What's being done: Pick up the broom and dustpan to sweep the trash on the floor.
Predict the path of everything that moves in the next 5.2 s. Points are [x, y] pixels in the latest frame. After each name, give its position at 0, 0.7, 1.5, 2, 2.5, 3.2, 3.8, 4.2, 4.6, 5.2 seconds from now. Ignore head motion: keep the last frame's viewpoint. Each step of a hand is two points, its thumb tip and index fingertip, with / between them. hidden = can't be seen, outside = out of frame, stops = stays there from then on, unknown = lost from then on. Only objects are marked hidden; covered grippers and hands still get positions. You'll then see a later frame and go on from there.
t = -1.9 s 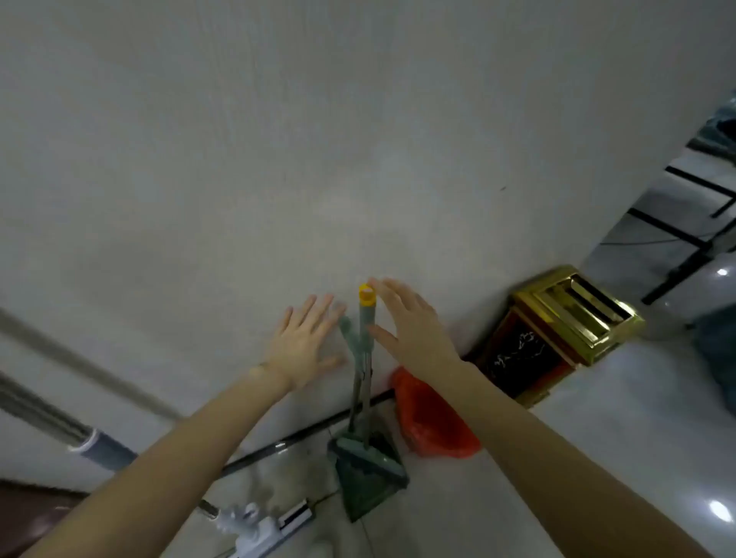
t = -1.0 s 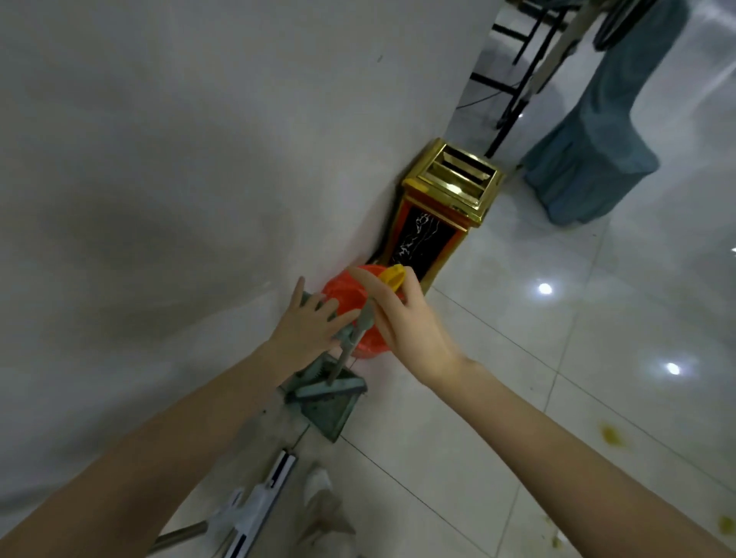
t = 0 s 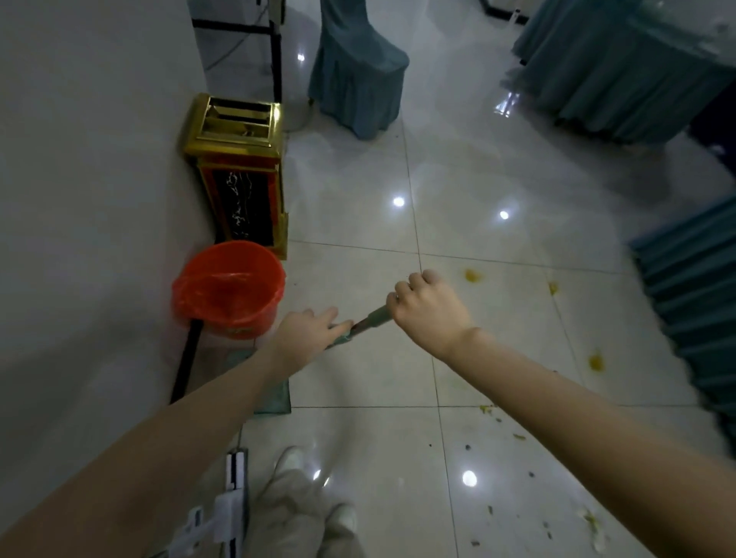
green broom with yellow-tipped handle: [355, 329] [409, 348] [572, 398] [578, 349] [531, 352] [517, 374] [532, 322] [532, 375] [545, 399] [588, 340]
green long-handled dustpan: [269, 392] [308, 386] [498, 410] [535, 320] [524, 286] [519, 294] [574, 290] [582, 303] [570, 312] [650, 296]
left hand: [329, 336]/[351, 314] [370, 352]/[386, 340] [424, 322]/[459, 302] [491, 299]/[516, 285] [483, 284]/[502, 272] [466, 298]/[489, 284] [509, 279]/[497, 273] [513, 289]/[510, 279] [514, 275]/[513, 270] [569, 263]/[568, 254]
right hand: [410, 307]/[407, 307] [475, 332]/[462, 319] [699, 464]/[698, 450] [645, 417]/[648, 407] [548, 388]/[541, 383] [529, 413]/[526, 414] [550, 353]/[548, 352] [554, 422]/[547, 427] [574, 449]/[567, 446] [606, 369]/[598, 368]

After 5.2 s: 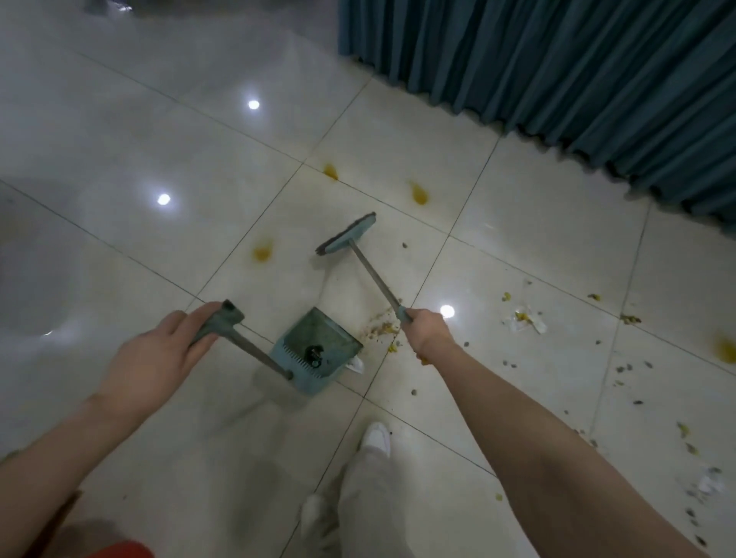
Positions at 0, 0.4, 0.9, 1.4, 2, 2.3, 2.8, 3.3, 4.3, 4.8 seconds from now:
green broom with yellow-tipped handle: [374, 276] [386, 321] [353, 385] [372, 241] [391, 339] [361, 395] [445, 278] [490, 274] [572, 268] [568, 306]
green long-handled dustpan: [314, 351] [283, 321] [210, 342] [254, 289] [274, 252] [259, 265] [332, 265] [415, 247] [485, 272] [507, 267]
left hand: [218, 333]/[214, 304] [205, 303]/[210, 274] [151, 286]/[162, 258] [177, 245]/[191, 218] [229, 207]/[244, 184] [225, 206]/[242, 185] [283, 181]/[302, 161] [369, 181]/[390, 163] [443, 184]/[468, 166] [470, 194]/[493, 180]
right hand: [408, 319]/[403, 313] [419, 379]/[416, 379] [370, 477]/[378, 460] [386, 282]/[388, 287] [398, 408]/[395, 406] [353, 485]/[358, 473] [445, 335]/[446, 335] [498, 330]/[492, 329] [574, 325]/[570, 323] [565, 360]/[555, 359]

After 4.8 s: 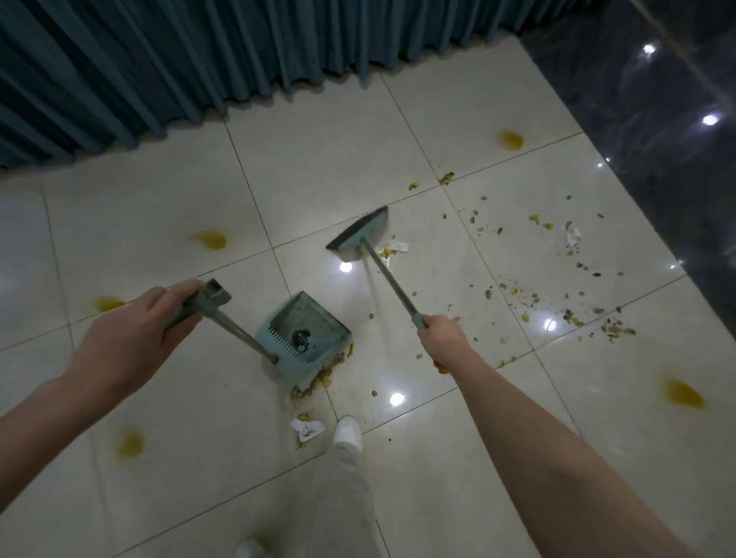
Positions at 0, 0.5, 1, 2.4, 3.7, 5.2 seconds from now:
green broom with yellow-tipped handle: [388, 276] [436, 387] [355, 282] [425, 225] [542, 175] [681, 79]
green long-handled dustpan: [302, 338] [272, 336] [209, 267] [324, 90] [493, 71] [627, 9]
left hand: [193, 322]/[198, 286] [191, 291]/[197, 257] [137, 163]/[155, 136] [297, 42]/[314, 28] [455, 18]/[476, 9] outside
right hand: [425, 326]/[419, 324] [495, 480]/[486, 463] [378, 356]/[390, 355] [430, 271]/[431, 288] [540, 223]/[535, 226] [670, 105]/[657, 124]

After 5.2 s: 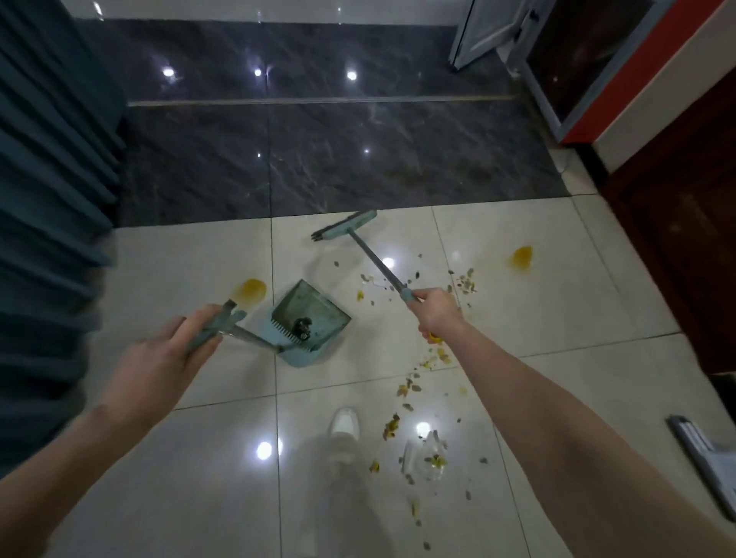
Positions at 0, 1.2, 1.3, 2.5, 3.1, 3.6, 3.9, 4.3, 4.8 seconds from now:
green broom with yellow-tipped handle: [375, 259] [419, 419] [420, 401] [453, 307] [436, 324] [499, 245] [503, 299] [454, 415] [477, 412]
green long-handled dustpan: [305, 323] [287, 334] [289, 331] [364, 216] [344, 244] [417, 235] [428, 232] [395, 248] [388, 283]
left hand: [216, 343]/[218, 309] [217, 268]/[231, 245] [220, 263]/[234, 240] [321, 169]/[330, 153] [314, 176]/[327, 161] [377, 174]/[388, 161] [390, 183]/[402, 170] [375, 192]/[392, 180] [383, 197]/[400, 186]
right hand: [405, 290]/[408, 296] [452, 515]/[454, 509] [455, 497]/[458, 483] [466, 361]/[460, 372] [437, 388]/[441, 396] [509, 278]/[501, 292] [509, 345]/[498, 362] [445, 492]/[433, 509] [461, 502]/[464, 500]

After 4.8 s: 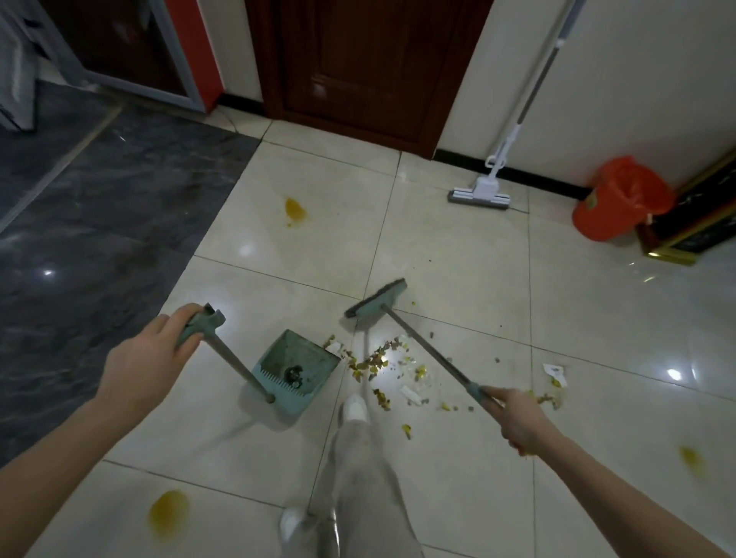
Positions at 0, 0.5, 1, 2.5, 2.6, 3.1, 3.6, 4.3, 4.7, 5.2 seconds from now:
green broom with yellow-tipped handle: [424, 344] [372, 192] [390, 218] [468, 266] [467, 270] [492, 373] [486, 438] [403, 406] [508, 441] [599, 518]
green long-handled dustpan: [293, 373] [321, 252] [333, 219] [389, 311] [388, 307] [373, 353] [339, 497] [356, 504] [419, 524] outside
left hand: [198, 336]/[196, 310] [238, 255]/[238, 232] [270, 216]/[268, 199] [304, 303]/[307, 273] [310, 303]/[312, 275] [294, 339]/[289, 313] [226, 481]/[224, 445] [254, 557]/[244, 519] outside/[320, 528] outside
right hand: [482, 394]/[478, 388] [395, 216]/[395, 221] [417, 251]/[416, 256] [489, 289]/[488, 299] [488, 297]/[488, 308] [537, 427]/[527, 427] [537, 492]/[524, 483] [458, 436]/[451, 435] [586, 478]/[573, 472] outside/[675, 556]

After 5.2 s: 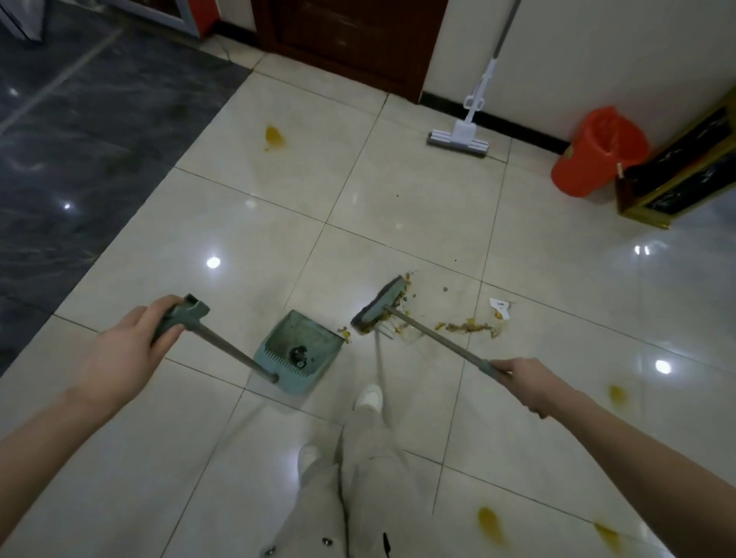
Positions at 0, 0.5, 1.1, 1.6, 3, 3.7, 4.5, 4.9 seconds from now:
green broom with yellow-tipped handle: [431, 334] [386, 319] [509, 307] [518, 273] [495, 217] [473, 208] [538, 194] [488, 204]
green long-handled dustpan: [298, 353] [319, 373] [398, 330] [423, 274] [431, 155] [473, 102] [488, 109] [465, 105]
left hand: [178, 331]/[179, 304] [215, 371]/[219, 342] [319, 314]/[323, 287] [328, 230]/[334, 203] [393, 92]/[412, 80] [466, 56]/[482, 54] [478, 65]/[496, 65] [466, 62]/[475, 72]
right hand: [495, 367]/[487, 364] [453, 332]/[446, 333] [595, 323]/[575, 318] [598, 313]/[582, 306] [502, 256]/[497, 261] [448, 228]/[438, 236] [516, 209]/[508, 217] [449, 213]/[442, 217]

